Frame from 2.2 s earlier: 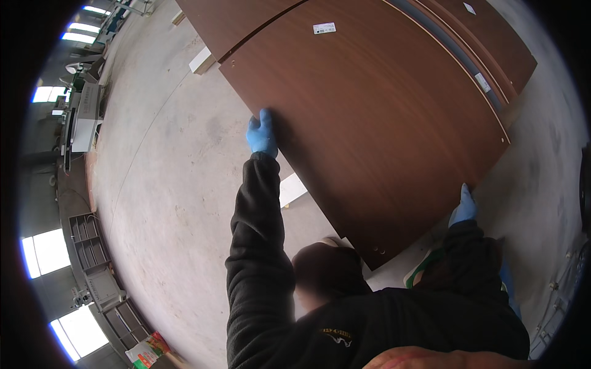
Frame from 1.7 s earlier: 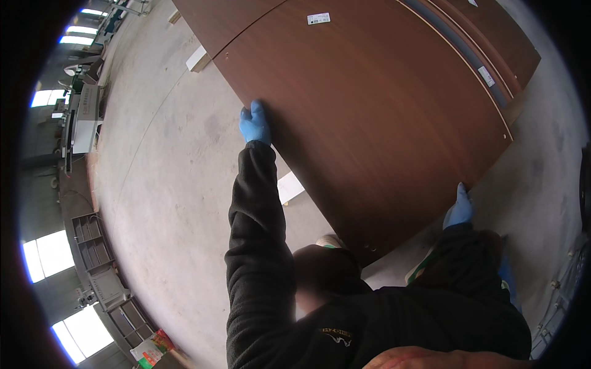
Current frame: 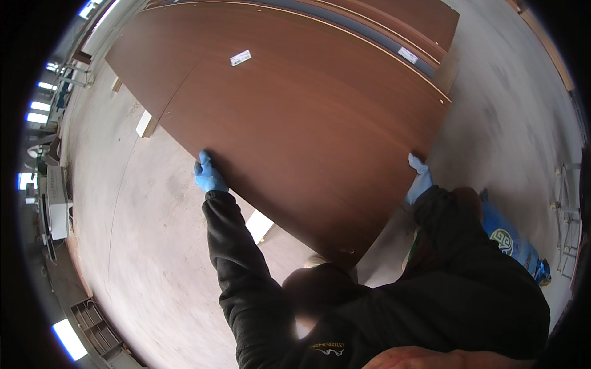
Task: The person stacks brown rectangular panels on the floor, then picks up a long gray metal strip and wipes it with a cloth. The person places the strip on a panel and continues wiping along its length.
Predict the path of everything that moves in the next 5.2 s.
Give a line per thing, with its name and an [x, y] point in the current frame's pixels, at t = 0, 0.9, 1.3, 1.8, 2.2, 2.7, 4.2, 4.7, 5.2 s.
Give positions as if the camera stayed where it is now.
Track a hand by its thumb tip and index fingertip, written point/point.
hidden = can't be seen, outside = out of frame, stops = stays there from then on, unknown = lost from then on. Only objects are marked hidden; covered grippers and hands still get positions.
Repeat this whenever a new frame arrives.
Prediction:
large brown panel with white label: [305, 137] [299, 136] [301, 133] [301, 140] [309, 149] [372, 186] hidden hidden [531, 335]
left hand: [202, 151]/[206, 150] [200, 152]/[206, 156] [207, 165]/[221, 169] [213, 179]/[229, 189] [185, 192]/[210, 205] [147, 278]/[194, 298] unknown
right hand: [411, 154]/[395, 152] [424, 154]/[419, 156] [429, 84]/[437, 92] [439, 110]/[447, 129] [478, 128]/[483, 149] [579, 219]/[572, 225] unknown

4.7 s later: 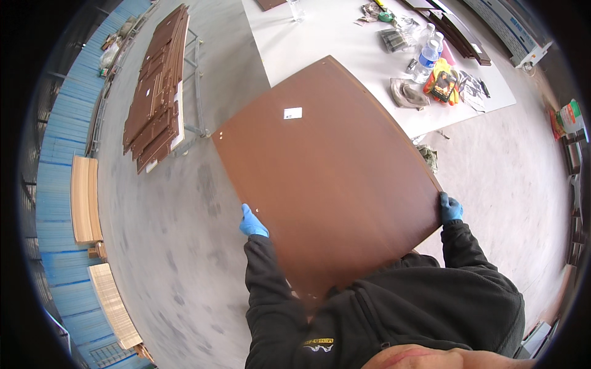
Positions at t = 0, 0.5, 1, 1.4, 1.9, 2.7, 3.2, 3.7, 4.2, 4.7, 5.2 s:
large brown panel with white label: [328, 180] [343, 161] [342, 134] [346, 126] [354, 114] [371, 92] [371, 92] [371, 92] hidden hidden hidden
left hand: [240, 203]/[254, 210] [263, 167]/[271, 177] [268, 138]/[270, 147] [263, 174]/[264, 175] [242, 281]/[246, 284] [197, 185]/[201, 186] [187, 131]/[192, 136] [194, 67]/[198, 69] [192, 57]/[195, 61] [193, 24]/[195, 27] [186, 18]/[189, 19]
right hand: [442, 193]/[442, 207] [446, 192]/[446, 207] [442, 166]/[440, 179] [389, 178]/[397, 156] [331, 152]/[351, 134] [289, 110]/[296, 91] [223, 92]/[229, 86] [255, 78]/[264, 82] [225, 23]/[230, 24] [241, 19]/[244, 22] [227, 1]/[231, 1]

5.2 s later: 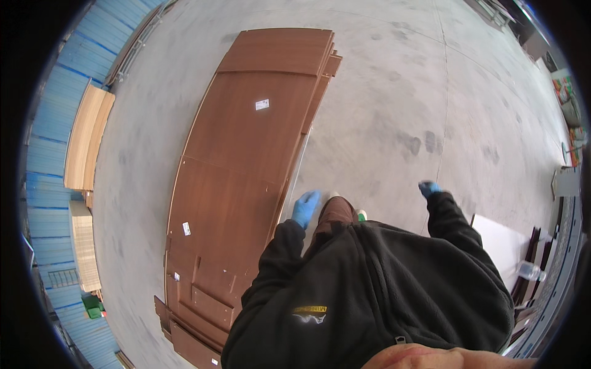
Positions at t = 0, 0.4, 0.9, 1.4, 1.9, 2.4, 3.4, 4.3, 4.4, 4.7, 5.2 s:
narrow plain brown panel: [277, 51] [277, 51] [277, 51] [274, 54] [277, 55] [251, 73] [249, 131] [266, 92] [266, 94] [270, 90] hidden
left hand: [316, 193]/[318, 192] [300, 117]/[304, 119] [292, 81]/[297, 87] [299, 72]/[301, 82] [290, 73]/[299, 85] [271, 108]/[283, 120] [293, 159]/[304, 158] [270, 130]/[282, 138] [272, 125]/[284, 136] [282, 187]/[295, 186] [320, 283]/[326, 275]
right hand: [417, 184]/[421, 184] [373, 101]/[376, 100] [328, 40]/[330, 35] [321, 43]/[330, 42] [320, 34]/[332, 38] [303, 38]/[311, 41] [296, 71]/[299, 72] [307, 73]/[314, 74] [309, 73]/[315, 72] [310, 71]/[308, 67] [272, 169]/[267, 166]

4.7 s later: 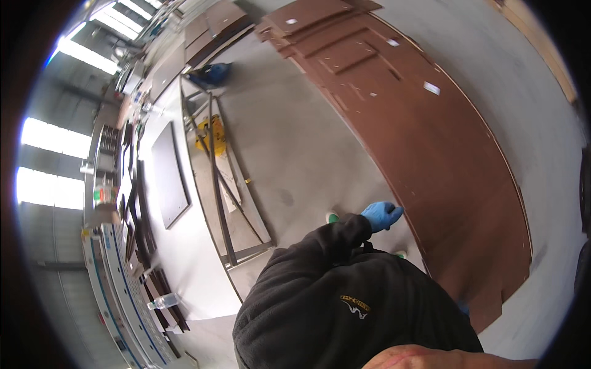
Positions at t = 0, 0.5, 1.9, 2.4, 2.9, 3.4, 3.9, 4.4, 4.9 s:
left hand: [402, 212]/[393, 219] [304, 169]/[307, 177] [216, 113]/[218, 114] [211, 88]/[215, 88] [210, 67]/[212, 68] [211, 46]/[213, 48] [209, 46]/[212, 47] [209, 30]/[211, 31] [217, 29]/[218, 31]
right hand: [458, 300]/[462, 301] [424, 207]/[429, 205] [245, 75]/[250, 77] [225, 43]/[229, 44] [230, 32]/[233, 34] [230, 20]/[233, 21] [232, 16]/[235, 18] [236, 19]/[239, 19] [246, 17]/[249, 16]

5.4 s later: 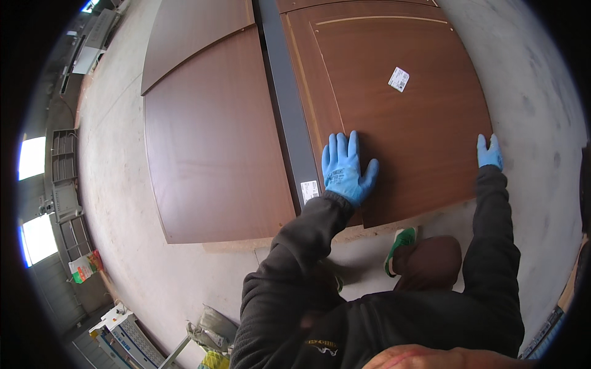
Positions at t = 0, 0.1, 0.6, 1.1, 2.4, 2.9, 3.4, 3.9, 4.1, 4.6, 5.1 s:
square brown grooved panel with white label: [406, 106] [401, 107] [398, 116] [304, 125] [224, 177] [220, 171] [221, 172] [223, 168] [223, 167] [218, 176] [216, 178]
left hand: [373, 163]/[351, 133] [364, 159]/[345, 131] [317, 133]/[316, 123] [221, 202]/[208, 195] [187, 249]/[191, 250] [174, 237]/[174, 237] [174, 231]/[176, 233] [170, 228]/[172, 231] [169, 230]/[172, 230] [165, 234]/[170, 233] [163, 235]/[172, 236]
right hand: [480, 135]/[493, 134] [481, 132]/[495, 131] [473, 153]/[488, 149] [369, 187]/[379, 150] [325, 200]/[323, 168] [309, 237]/[287, 208] [306, 233]/[281, 212] [298, 234]/[277, 211] stops

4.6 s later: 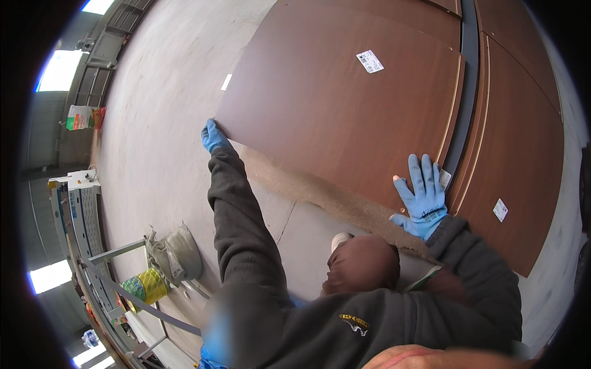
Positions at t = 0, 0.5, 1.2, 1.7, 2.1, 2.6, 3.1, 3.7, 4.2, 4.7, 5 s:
square brown grooved panel with white label: [344, 97] [342, 97] [341, 98] [342, 103] [333, 110] [332, 106] [335, 98] [340, 97] [343, 102] [343, 98] [342, 96]
left hand: [206, 119]/[213, 122] [205, 118]/[214, 126] [205, 120]/[213, 126] [208, 118]/[214, 118] [208, 119]/[215, 116] [209, 116]/[216, 113] [219, 122]/[218, 122] [217, 121]/[219, 123] [213, 121]/[215, 128] stops
right hand: [393, 216]/[397, 178] [392, 212]/[393, 176] [392, 210]/[397, 172] [395, 206]/[396, 170] [396, 204]/[398, 171] [391, 205]/[398, 171] [391, 208]/[396, 170] [393, 210]/[397, 173] [397, 213]/[402, 178] [398, 214]/[406, 182] [397, 209]/[406, 182]

